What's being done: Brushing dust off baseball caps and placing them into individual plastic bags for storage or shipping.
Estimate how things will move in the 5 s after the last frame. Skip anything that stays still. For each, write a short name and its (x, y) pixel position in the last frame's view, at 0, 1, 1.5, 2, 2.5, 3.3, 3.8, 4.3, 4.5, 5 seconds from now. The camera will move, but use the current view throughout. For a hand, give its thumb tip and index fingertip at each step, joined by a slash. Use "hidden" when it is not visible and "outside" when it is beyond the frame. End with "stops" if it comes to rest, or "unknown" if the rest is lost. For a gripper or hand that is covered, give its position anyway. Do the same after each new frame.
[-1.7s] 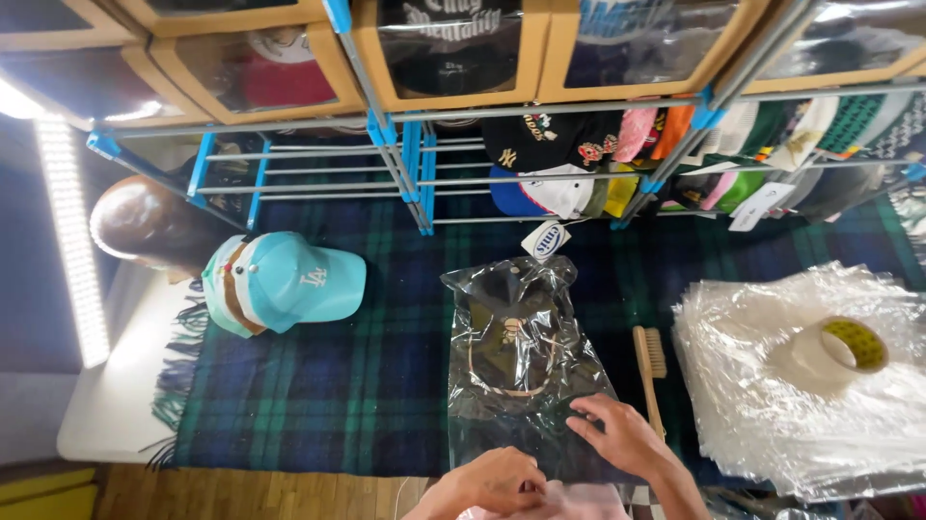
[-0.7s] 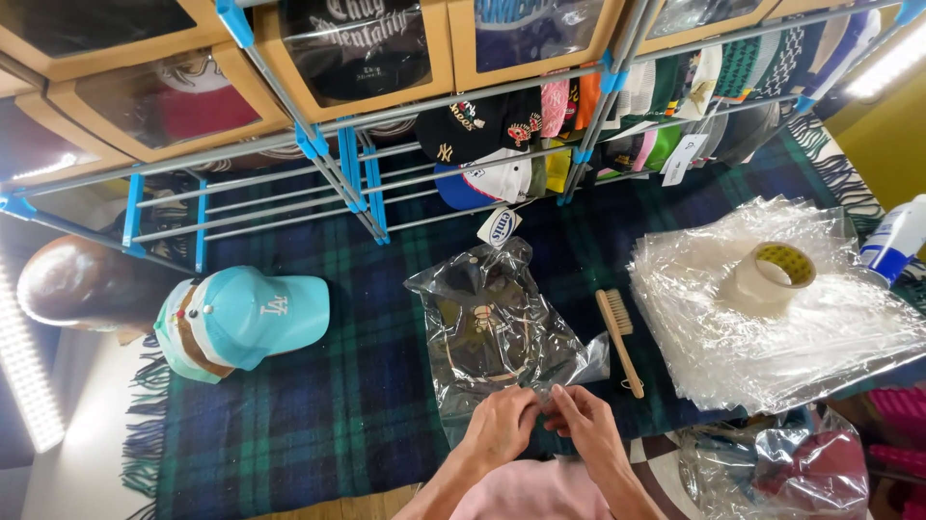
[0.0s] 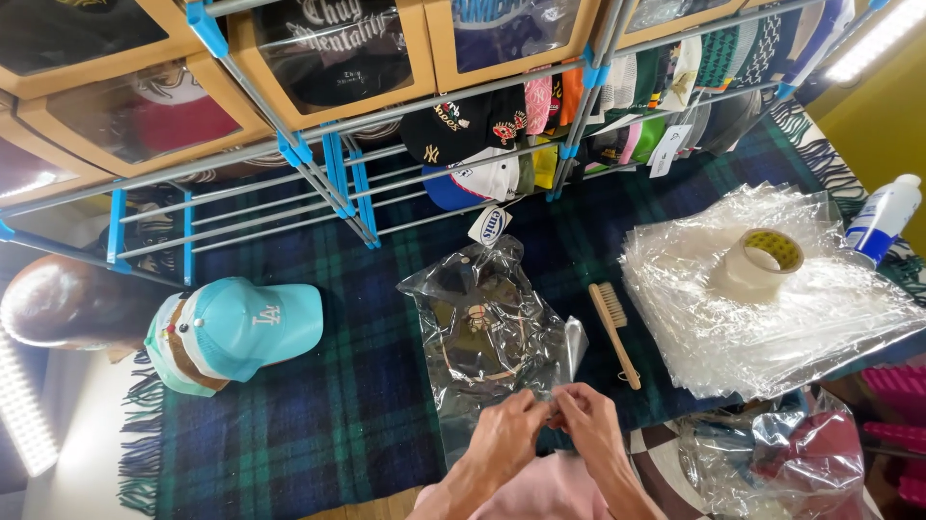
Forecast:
black baseball cap with bear logo: (480, 318) (480, 318) (480, 318) (490, 336) (531, 370) (515, 370) (515, 370) (515, 370) (515, 370) (505, 362)
clear plastic bag: (492, 344) (518, 370) (506, 365) (526, 359) (474, 296) (535, 188) (706, 212) (725, 226) (697, 221) (697, 221)
wooden brush: (613, 332) (613, 332) (613, 332) (613, 332) (613, 332) (613, 332) (613, 332) (613, 332) (613, 332) (561, 354)
left hand: (531, 420)/(537, 420) (526, 400)/(545, 389) (551, 433)/(562, 419) (472, 251)/(457, 239) (415, 157)/(412, 176) (300, 187)/(326, 203) (589, 208)/(560, 202) (589, 215)/(559, 208) (500, 294)/(489, 280) (487, 384)/(477, 399)
right hand: (552, 389)/(549, 404) (596, 458)/(621, 431) (505, 364)/(511, 381) (542, 372)/(560, 357) (582, 398)/(575, 376) (634, 289)/(630, 259) (778, 254)/(766, 260) (771, 276)/(801, 282) (616, 361)/(627, 347) (568, 375)/(563, 376)

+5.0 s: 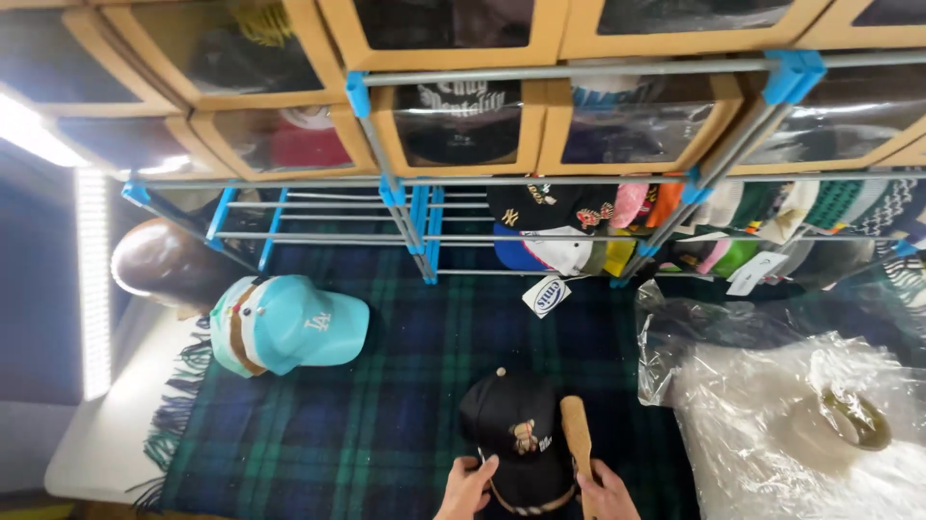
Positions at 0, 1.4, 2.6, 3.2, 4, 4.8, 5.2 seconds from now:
black baseball cap with bear logo: (518, 436) (504, 376) (485, 356) (509, 359) (493, 350) (499, 355) (473, 355)
wooden brush: (579, 448) (543, 376) (519, 402) (521, 402) (494, 386) (510, 405) (568, 353)
left hand: (494, 454)/(480, 465) (495, 424)/(496, 380) (484, 410)/(467, 367) (465, 378)/(486, 361) (470, 392)/(487, 381) (431, 370)/(477, 352) (415, 374)/(451, 346)
right hand: (580, 473)/(574, 470) (558, 375)/(573, 389) (524, 402)/(550, 421) (527, 403)/(561, 418) (513, 390)/(511, 426) (525, 411)/(548, 422) (573, 367)/(582, 386)

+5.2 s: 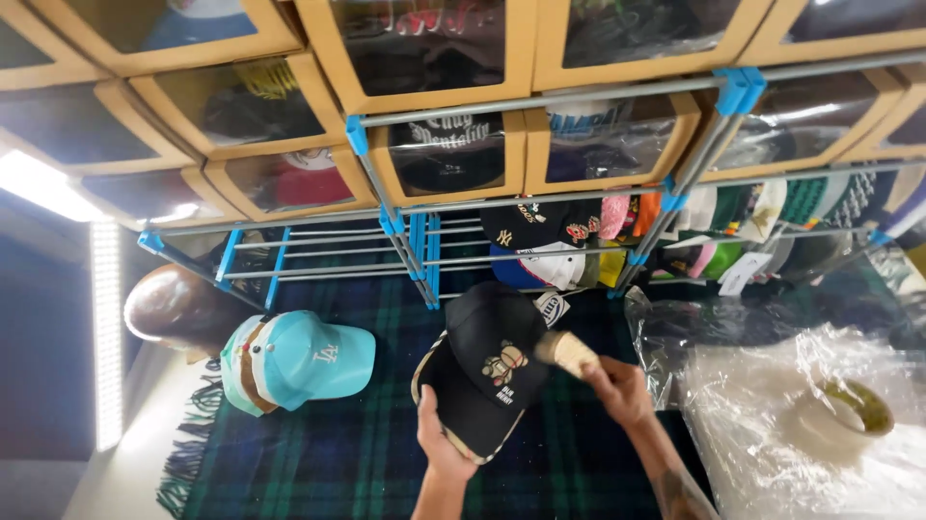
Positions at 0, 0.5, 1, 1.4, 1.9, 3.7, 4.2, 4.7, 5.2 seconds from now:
black baseball cap with bear logo: (486, 367) (505, 375) (490, 346) (494, 349) (487, 352) (465, 374) (459, 373) (515, 408) (515, 424)
wooden brush: (577, 358) (556, 349) (521, 421) (504, 429) (516, 406) (512, 368) (551, 362) (577, 341) (516, 368)
left hand: (432, 388)/(464, 360) (462, 399)/(487, 379) (452, 388)/(477, 367) (448, 379)/(470, 349) (429, 385)/(451, 353) (493, 420)/(457, 385) (447, 386)/(461, 367) (468, 397)/(483, 384) (471, 367)/(471, 377)
right hand: (583, 372)/(594, 392) (574, 352)/(587, 382) (533, 426)/(545, 464) (518, 422)/(529, 467) (532, 411)/(538, 454) (528, 376)/(534, 416) (566, 371)/(564, 406) (574, 361)/(540, 355) (527, 389)/(534, 345)

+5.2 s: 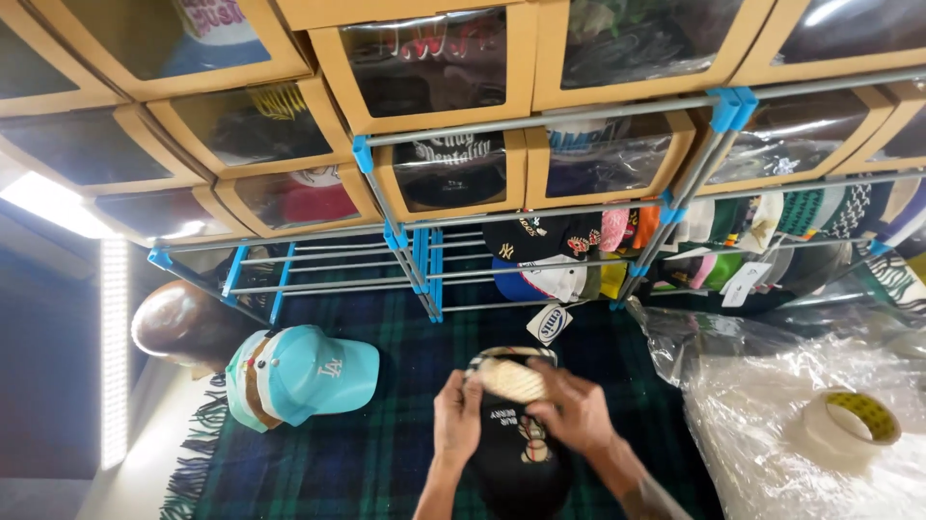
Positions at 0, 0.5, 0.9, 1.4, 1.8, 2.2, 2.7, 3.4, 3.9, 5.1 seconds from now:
black baseball cap with bear logo: (518, 438) (493, 407) (512, 441) (487, 419) (519, 440) (538, 465) (528, 452) (535, 461) (535, 460) (533, 404)
wooden brush: (518, 381) (561, 384) (486, 403) (562, 371) (566, 365) (511, 414) (548, 401) (540, 376) (513, 454) (606, 374)
left hand: (473, 381)/(473, 391) (436, 367)/(434, 399) (468, 394)/(479, 397) (413, 378)/(430, 405) (451, 392)/(470, 412) (489, 391)/(502, 402) (488, 393)/(485, 384) (492, 384)/(522, 395) (486, 389)/(511, 406) (500, 448)/(527, 423)
right hand: (529, 403)/(536, 358) (573, 402)/(569, 371) (508, 415)/(511, 365) (570, 395)/(568, 368) (581, 386)/(565, 357) (540, 429)/(540, 385) (559, 428)/(579, 420) (562, 345)/(584, 355) (520, 412)/(548, 415) (630, 356)/(596, 387)

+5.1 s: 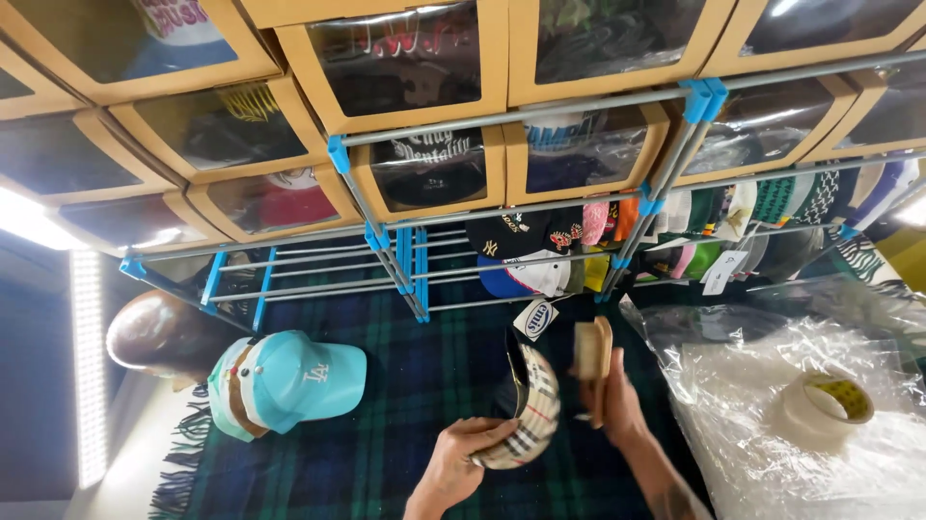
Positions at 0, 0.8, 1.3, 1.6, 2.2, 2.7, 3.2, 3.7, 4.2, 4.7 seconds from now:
black baseball cap with bear logo: (524, 402) (523, 414) (517, 399) (516, 405) (545, 401) (511, 403) (494, 367) (512, 365) (479, 342) (492, 338)
wooden brush: (595, 368) (623, 422) (620, 432) (619, 437) (634, 430) (608, 433) (548, 389) (546, 370) (548, 372) (486, 408)
white cap insert strip: hidden (522, 399) (544, 382) (526, 396) (566, 306) (607, 350) stops
left hand: (492, 447)/(518, 421) (482, 371)/(491, 362) (535, 372)/(532, 360) (535, 356)/(535, 345) (492, 341)/(489, 355) (564, 381)/(557, 382) (488, 416)/(485, 392) (486, 406)/(491, 393) (467, 386)/(480, 380) (453, 378)/(480, 375)
right hand: (618, 349)/(585, 382) (574, 426)/(579, 405) (573, 432)/(576, 433) (572, 435)/(582, 416) (599, 431)/(593, 438) (574, 439)/(574, 447) (546, 405)/(571, 378) (553, 399)/(552, 359) (543, 416)/(546, 380) (503, 424)/(496, 391)

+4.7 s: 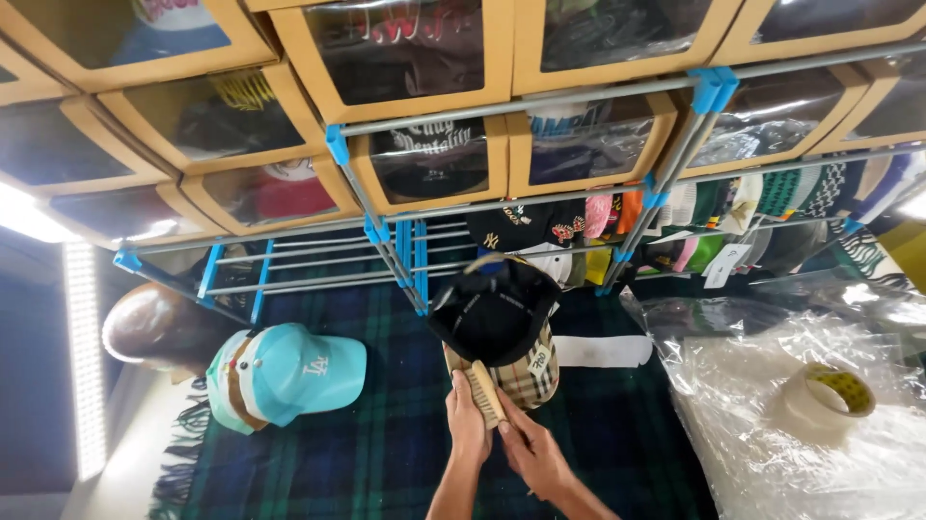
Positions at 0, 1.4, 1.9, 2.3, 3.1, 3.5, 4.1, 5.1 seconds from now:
black baseball cap with bear logo: (495, 329) (532, 362) (509, 362) (521, 354) (536, 360) (516, 366) (534, 350) (554, 354)
wooden brush: (488, 400) (578, 421) (555, 449) (506, 381) (508, 384) (560, 454) (526, 370) (533, 387)
left hand: (455, 370)/(482, 367) (468, 427)/(491, 383) (508, 422)/(498, 383) (460, 392)/(467, 385) (464, 379)/(470, 375) (506, 390)/(520, 355) (492, 352)/(500, 327) (517, 362)/(527, 333)
right hand: (505, 416)/(498, 383) (566, 376)/(560, 397) (539, 395)/(543, 417) (520, 389)/(510, 359) (524, 410)/(518, 377) (540, 399)/(538, 434) (535, 405)/(536, 365) (532, 401)/(522, 367)

